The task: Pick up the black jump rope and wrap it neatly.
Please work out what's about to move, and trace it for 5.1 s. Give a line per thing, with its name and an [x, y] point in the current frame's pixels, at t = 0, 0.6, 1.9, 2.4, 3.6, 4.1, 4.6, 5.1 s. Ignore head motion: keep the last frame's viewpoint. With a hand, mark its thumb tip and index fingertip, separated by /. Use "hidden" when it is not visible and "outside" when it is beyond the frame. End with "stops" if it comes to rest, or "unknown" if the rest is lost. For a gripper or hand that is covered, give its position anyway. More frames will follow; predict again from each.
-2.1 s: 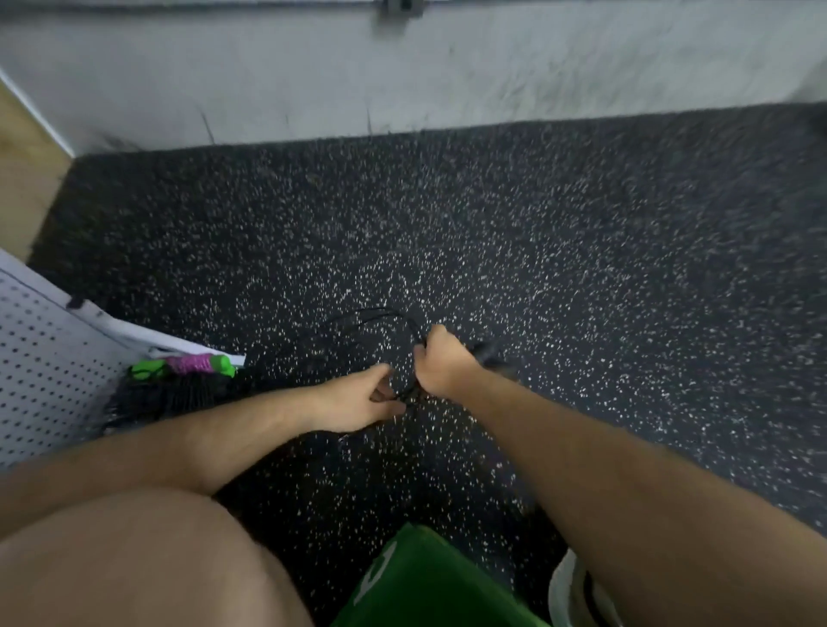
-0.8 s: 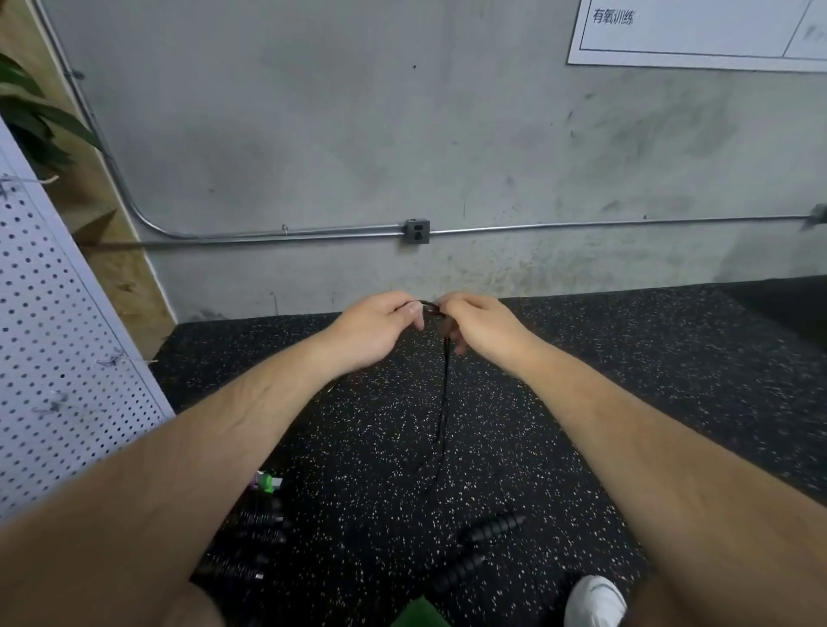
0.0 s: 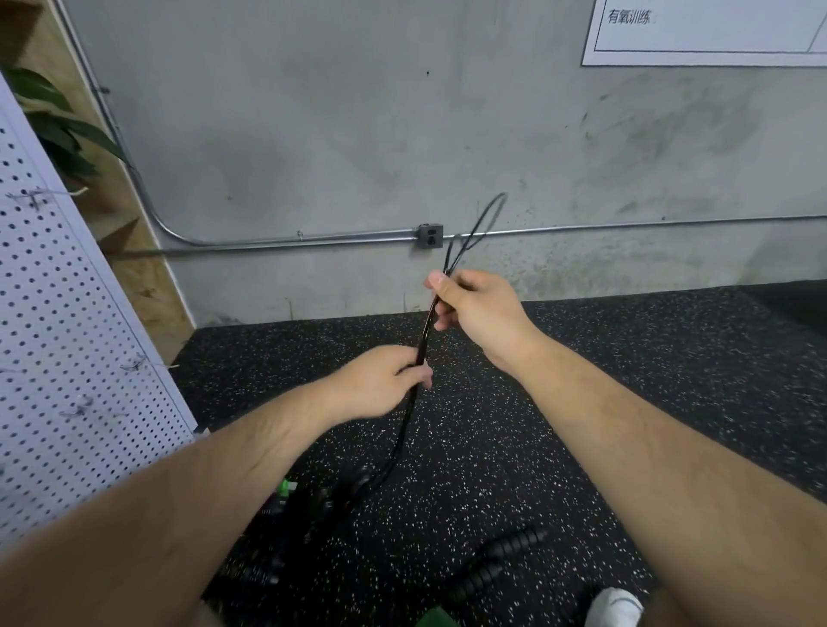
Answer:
black jump rope: [419, 362] [400, 388] [407, 396] [428, 409] [403, 403] [416, 399] [414, 388] [412, 399]
left hand: [432, 367]/[433, 385] [410, 296]/[418, 330] [404, 344]/[414, 353] [401, 316]/[414, 312] [392, 304]/[406, 307] [403, 299]/[416, 306] [420, 348]/[421, 354] [429, 345]/[430, 353]
right hand: [433, 276]/[429, 296] [406, 329]/[412, 346] [409, 301]/[406, 311] [412, 327]/[419, 341] [398, 324]/[403, 336] [409, 363]/[403, 357] [411, 296]/[415, 311] [418, 317]/[423, 334]

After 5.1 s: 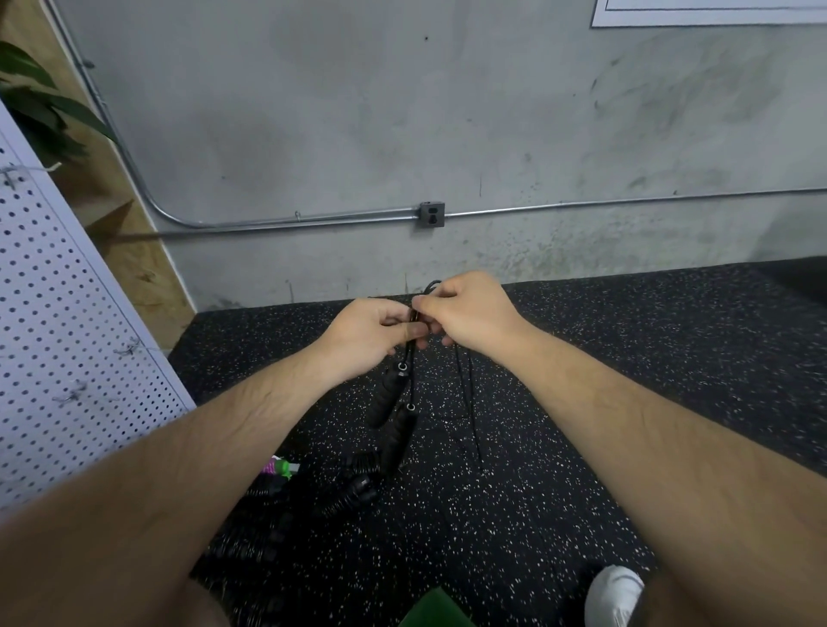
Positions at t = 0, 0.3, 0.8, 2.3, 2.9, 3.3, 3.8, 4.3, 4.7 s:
black jump rope: [408, 381] [416, 381] [418, 378] [409, 343] [414, 319] [411, 310] [365, 277] [328, 282] [364, 323]
left hand: [425, 325]/[427, 334] [425, 326]/[426, 335] [432, 333]/[431, 344] [403, 363]/[425, 288] [403, 341]/[405, 282] [414, 331]/[428, 266] [372, 295]/[367, 234] [328, 294]/[336, 243] [355, 344]/[380, 287]
right hand: [414, 295]/[419, 314] [423, 281]/[431, 297] [439, 266]/[442, 276] [404, 374]/[421, 324] [430, 336]/[437, 298] [404, 341]/[458, 255] [273, 378]/[273, 361] [360, 336]/[365, 360] [410, 311]/[424, 333]

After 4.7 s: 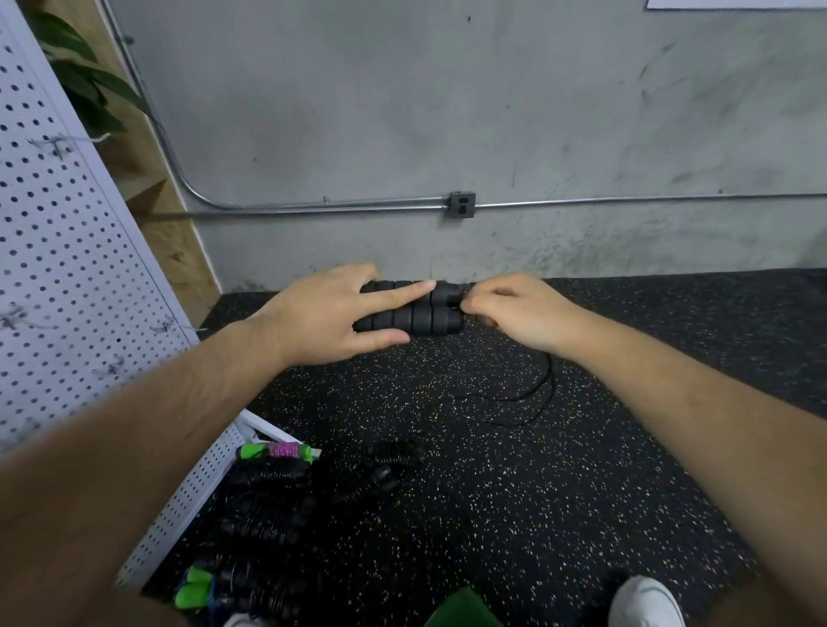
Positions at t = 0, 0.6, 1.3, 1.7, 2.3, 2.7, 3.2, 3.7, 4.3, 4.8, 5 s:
black jump rope: [411, 312] [419, 315] [446, 303] [395, 291] [461, 351] [429, 287] [430, 344] [475, 315] [437, 311] [478, 355] [479, 306]
left hand: [402, 333]/[430, 275] [411, 341]/[433, 272] [447, 329]/[427, 269] [395, 319]/[379, 267] [459, 378]/[460, 322] [432, 316]/[413, 261] [427, 369]/[426, 312] [465, 347]/[463, 275] [423, 345]/[427, 280] [462, 392]/[479, 318] [459, 348]/[461, 270]
right hand: [459, 302]/[473, 325] [453, 315]/[459, 318] [454, 317]/[446, 335] [425, 346]/[435, 369] [477, 299]/[470, 313] [431, 334]/[427, 353] [456, 302]/[460, 314] [472, 330]/[471, 330] [442, 370]/[465, 394] [495, 303]/[493, 302] [481, 334]/[484, 354]

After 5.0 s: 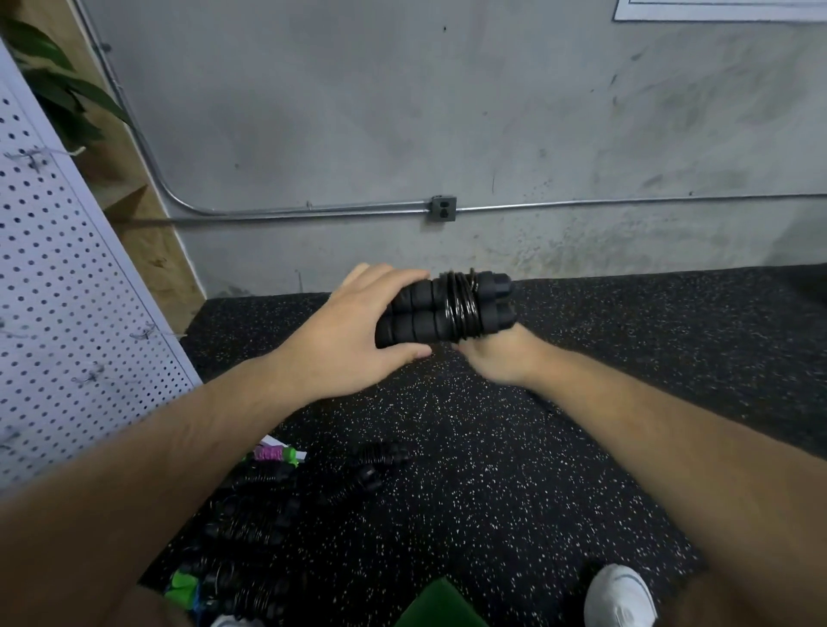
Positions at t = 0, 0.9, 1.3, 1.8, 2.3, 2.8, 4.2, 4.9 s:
black jump rope: [445, 309] [416, 351] [447, 324] [376, 299] [439, 386] [413, 316] [371, 251] [383, 256]
left hand: [425, 349]/[425, 275] [400, 377]/[419, 317] [427, 367]/[433, 291] [353, 323]/[360, 275] [422, 405]/[439, 348] [384, 343]/[392, 288] [374, 270]/[349, 222] [373, 257]/[360, 202]
right hand: [449, 335]/[451, 354] [436, 328]/[450, 338] [455, 317]/[447, 316] [364, 402]/[383, 428] [469, 271]/[468, 278] [385, 394]/[399, 416] [373, 323]/[398, 267] [438, 265]/[422, 239]

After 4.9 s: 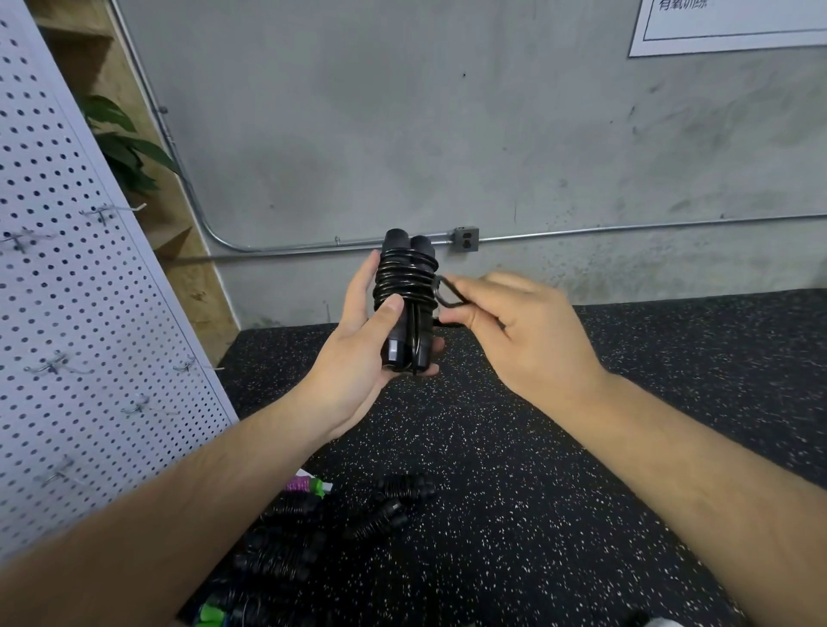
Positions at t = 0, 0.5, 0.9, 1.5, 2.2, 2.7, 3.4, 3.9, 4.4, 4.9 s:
black jump rope: [407, 297] [422, 299] [423, 302] [423, 306] [423, 304] [428, 299] [431, 301] [420, 293] [430, 309] [447, 351]
left hand: [398, 298]/[386, 247] [410, 301]/[404, 252] [410, 301]/[409, 254] [422, 336]/[418, 261] [432, 355]/[419, 261] [432, 343]/[422, 259] [436, 345]/[422, 257] [422, 327]/[411, 253] [432, 339]/[432, 263] [428, 340]/[438, 321]
right hand: [460, 306]/[444, 281] [464, 334]/[446, 328] [446, 340]/[450, 347] [441, 349]/[441, 360] [446, 353]/[450, 371] [456, 342]/[455, 361] [450, 333]/[443, 325] [443, 332]/[432, 310] [444, 332]/[436, 320] [453, 312]/[459, 316]

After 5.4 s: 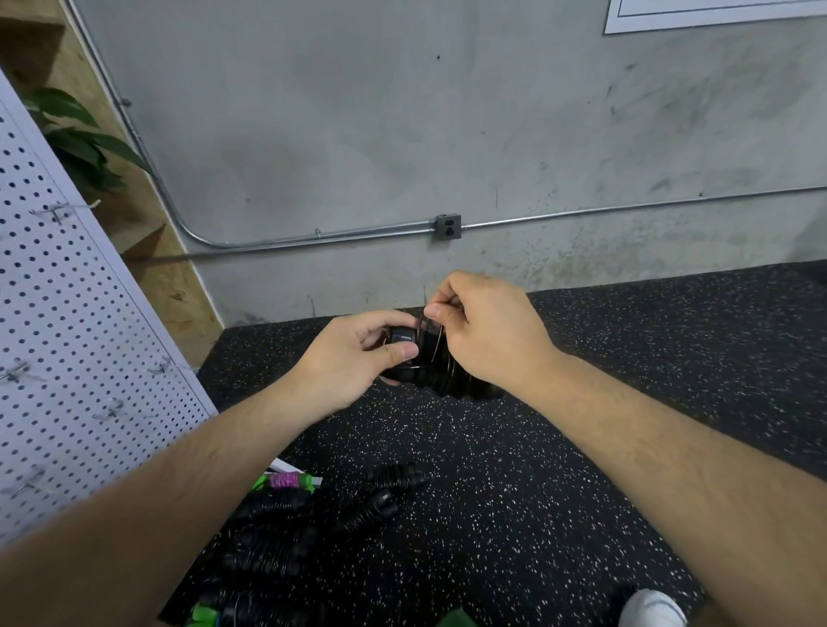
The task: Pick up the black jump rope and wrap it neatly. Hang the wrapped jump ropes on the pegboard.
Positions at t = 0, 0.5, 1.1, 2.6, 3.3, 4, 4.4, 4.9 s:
black jump rope: [433, 363] [413, 352] [423, 334] [123, 405] [121, 407] [106, 412] stops
left hand: [411, 351]/[421, 327] [386, 335]/[393, 319] [391, 316]/[398, 316] [73, 444]/outside [73, 434]/[43, 390] [180, 507]/[170, 474] [218, 590]/[199, 556] outside/[226, 600]
right hand: [433, 301]/[436, 307] [414, 321]/[410, 293] [415, 356]/[415, 310] [75, 401]/[78, 353] [95, 407]/[84, 364] [188, 500]/[176, 477] [224, 583]/[221, 554] outside/[241, 594]

